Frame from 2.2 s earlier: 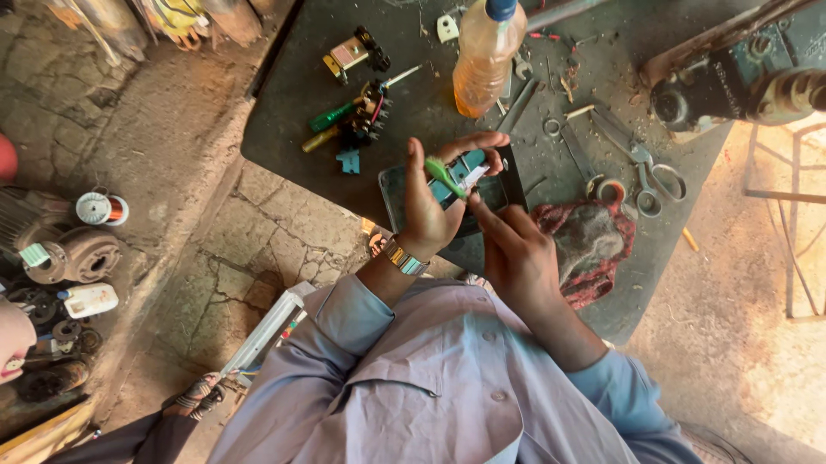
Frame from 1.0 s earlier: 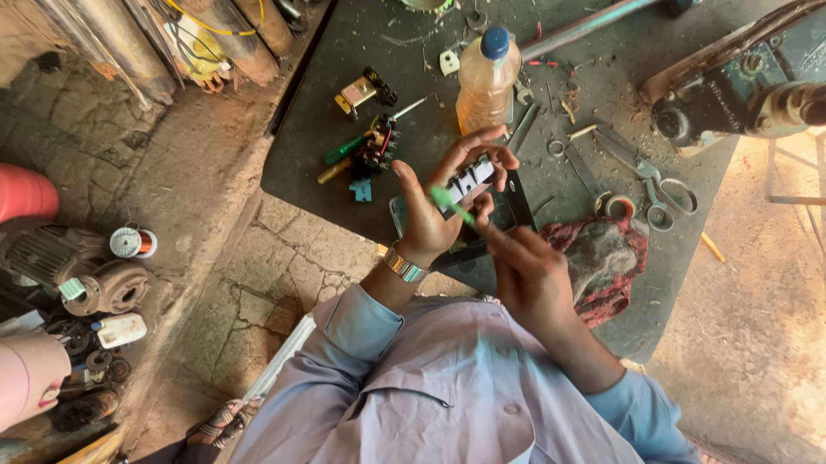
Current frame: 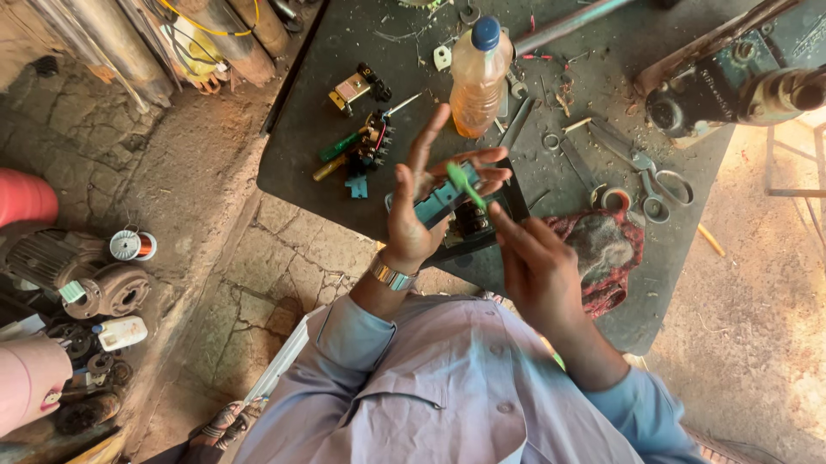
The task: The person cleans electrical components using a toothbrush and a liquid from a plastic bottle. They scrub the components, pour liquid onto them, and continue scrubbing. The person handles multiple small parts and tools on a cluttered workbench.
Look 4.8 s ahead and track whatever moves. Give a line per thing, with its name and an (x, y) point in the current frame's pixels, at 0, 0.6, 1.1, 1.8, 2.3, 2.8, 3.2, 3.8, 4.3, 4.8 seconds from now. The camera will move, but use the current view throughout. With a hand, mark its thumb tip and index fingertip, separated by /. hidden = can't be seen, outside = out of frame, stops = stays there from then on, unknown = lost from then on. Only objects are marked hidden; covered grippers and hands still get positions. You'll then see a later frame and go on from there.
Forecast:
green toothbrush: (476, 198) (494, 202) (484, 204) (466, 226) (473, 212) (498, 199) (494, 205) (516, 188) (459, 247) (465, 223)
small dark notched plastic cover: (447, 195) (443, 207) (440, 207) (441, 198) (442, 190) (450, 187) (452, 187) (431, 178) (395, 164) (448, 182)
left hand: (393, 171)/(443, 109) (393, 177)/(433, 107) (385, 178)/(428, 110) (391, 177)/(422, 117) (422, 166)/(439, 134) (440, 166)/(449, 150) (439, 167)/(450, 135) (423, 163)/(436, 123) (393, 148)/(397, 113) (391, 178)/(446, 123)
right hand: (507, 242)/(495, 206) (525, 247)/(514, 211) (519, 249)/(505, 214) (501, 259)/(485, 225) (508, 253)/(493, 219) (522, 239)/(509, 206) (526, 240)/(516, 211) (532, 204)/(529, 185) (485, 259)/(476, 242) (506, 249)/(491, 228)

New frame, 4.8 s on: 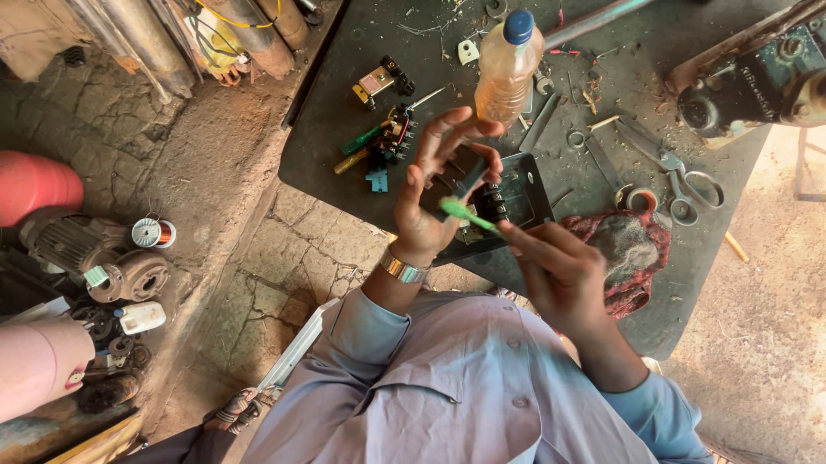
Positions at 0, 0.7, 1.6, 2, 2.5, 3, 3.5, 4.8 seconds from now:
green toothbrush: (480, 222) (489, 216) (553, 159) (504, 182) (464, 227) (478, 212) (490, 219) (475, 188)
small dark notched plastic cover: (465, 179) (442, 195) (485, 181) (464, 181) (465, 177) (477, 173) (476, 178) (439, 175)
left hand: (407, 174)/(463, 120) (392, 161)/(459, 125) (457, 181)/(459, 134) (405, 156)/(464, 127) (415, 151)/(460, 120) (428, 146)/(468, 131) (431, 150)/(462, 127) (399, 128)/(421, 128)
right hand: (521, 249)/(507, 227) (523, 246)/(504, 215) (518, 200)/(509, 202) (518, 211)/(490, 200) (487, 249)/(483, 249) (499, 232)/(501, 224) (514, 235)/(509, 223) (502, 206)/(503, 194)

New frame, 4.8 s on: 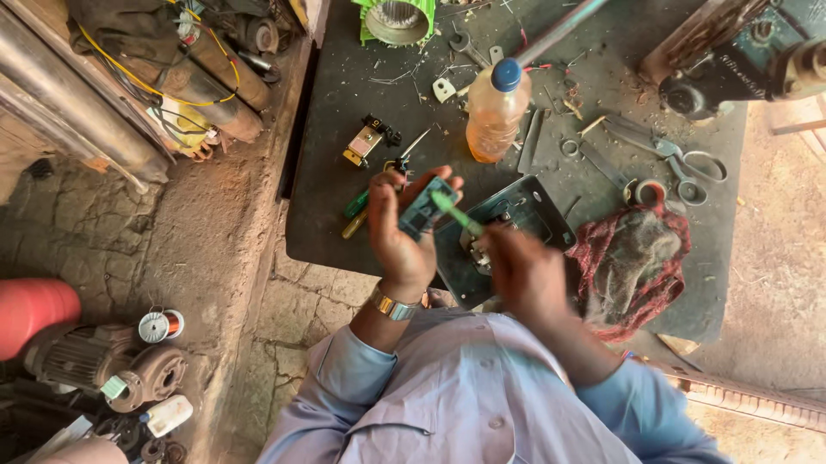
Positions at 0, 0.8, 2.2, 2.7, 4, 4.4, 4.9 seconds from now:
green toothbrush: (466, 220) (581, 208) hidden (558, 283) stops
small dark notched plastic cover: (429, 208) hidden (428, 163) stops
blue-capped plastic bottle of orange liquid: (496, 112) (496, 112) (472, 106) (495, 192) (552, 223) (550, 223) (540, 227)
dark metal switch box with contactor: (501, 237) (501, 237) (480, 238) (467, 243) (472, 256) stops
left hand: (382, 182)/(402, 177) (442, 168)/(444, 146) (430, 267)/(421, 267) (441, 257)/(404, 223) (460, 273)/(424, 215) (461, 274)/(424, 213) (468, 274)/(429, 213)
right hand: (496, 236)/(495, 223) (603, 230)/(606, 229) (458, 131)/(474, 55) (512, 168)/(490, 135) (598, 190)/(533, 168) (593, 190)/(528, 168) (605, 195)/(521, 175)

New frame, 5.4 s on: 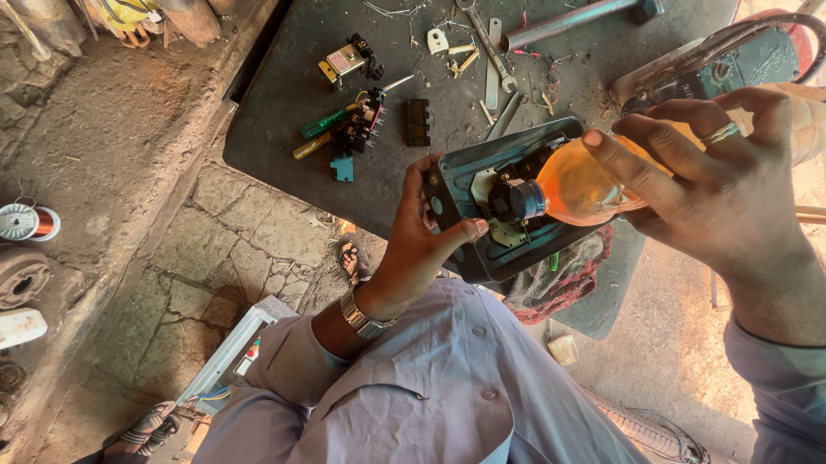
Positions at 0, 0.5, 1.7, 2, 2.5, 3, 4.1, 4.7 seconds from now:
blue-capped plastic bottle of orange liquid: (671, 161) (673, 162) (695, 151) (697, 167) (705, 168) (730, 165) stops
dark metal switch box with contactor: (516, 200) (516, 201) (528, 209) (512, 192) (510, 191) (496, 193) (503, 206) (507, 212)
left hand: (480, 228)/(450, 158) (479, 228)/(450, 160) (483, 241)/(455, 165) (463, 226)/(439, 158) (458, 226)/(435, 156) (429, 232)/(413, 153) (432, 241)/(419, 163) (439, 246)/(425, 167)
right hand: (627, 184)/(586, 134) (617, 202)/(579, 142) (635, 179)/(606, 127) (641, 187)/(606, 145) (650, 181)/(620, 141) (678, 191)/(663, 131) (681, 184)/(661, 128) (675, 181)/(659, 129)

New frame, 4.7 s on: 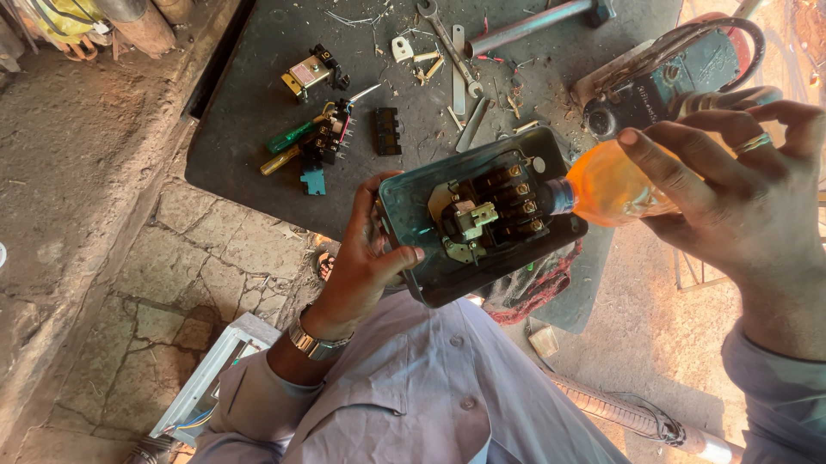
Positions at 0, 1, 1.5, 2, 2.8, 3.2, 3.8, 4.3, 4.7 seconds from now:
blue-capped plastic bottle of orange liquid: (690, 165) (688, 168) (697, 161) (692, 162) (701, 165) (701, 181) (715, 196) (726, 201) (733, 195)
dark metal switch box with contactor: (481, 217) (488, 230) (484, 233) (485, 235) (484, 230) (475, 220) (468, 217) (462, 213) (454, 213)
left hand: (417, 253)/(398, 175) (428, 267)/(407, 183) (425, 273)/(409, 187) (425, 274)/(411, 190) (427, 276)/(409, 197) (406, 254)/(392, 186) (390, 250)/(391, 191) (387, 253)/(392, 183) (379, 258)/(380, 180)
right hand: (638, 181)/(621, 132) (643, 181)/(624, 136) (640, 177)/(624, 123) (638, 180)/(622, 131) (649, 189)/(628, 132) (640, 196)/(632, 147) (652, 223)/(623, 174) (660, 212)/(622, 175) (663, 217)/(622, 178)

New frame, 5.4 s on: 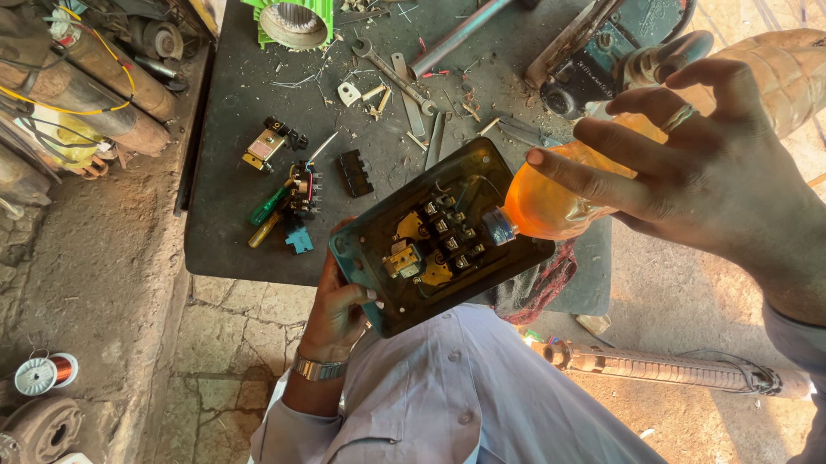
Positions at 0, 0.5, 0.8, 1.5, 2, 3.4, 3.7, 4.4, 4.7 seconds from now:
green toothbrush: (531, 243) (531, 243) (531, 243) (531, 243) (531, 243) (531, 243) (531, 243) (557, 204) (545, 223)
blue-capped plastic bottle of orange liquid: (656, 147) (644, 138) (641, 140) (635, 136) (641, 160) (496, 122) stops
dark metal switch box with contactor: (440, 237) (443, 252) (446, 258) (450, 269) (444, 259) (387, 240) (411, 224) (408, 220) (402, 227)
left hand: (367, 297)/(355, 217) (369, 309)/(358, 226) (370, 311)/(362, 229) (376, 314)/(370, 231) (371, 307)/(363, 227) (357, 244)/(320, 193) (379, 228)/(363, 165) (403, 236)/(424, 179) (421, 246)/(432, 185)
right hand: (607, 183)/(542, 160) (597, 169)/(531, 153) (589, 173)/(525, 152) (594, 149)/(512, 151) (589, 178)/(526, 191) (482, 159)/(530, 85) (539, 229)/(547, 218) (554, 232)/(562, 209) (561, 253)/(559, 234)

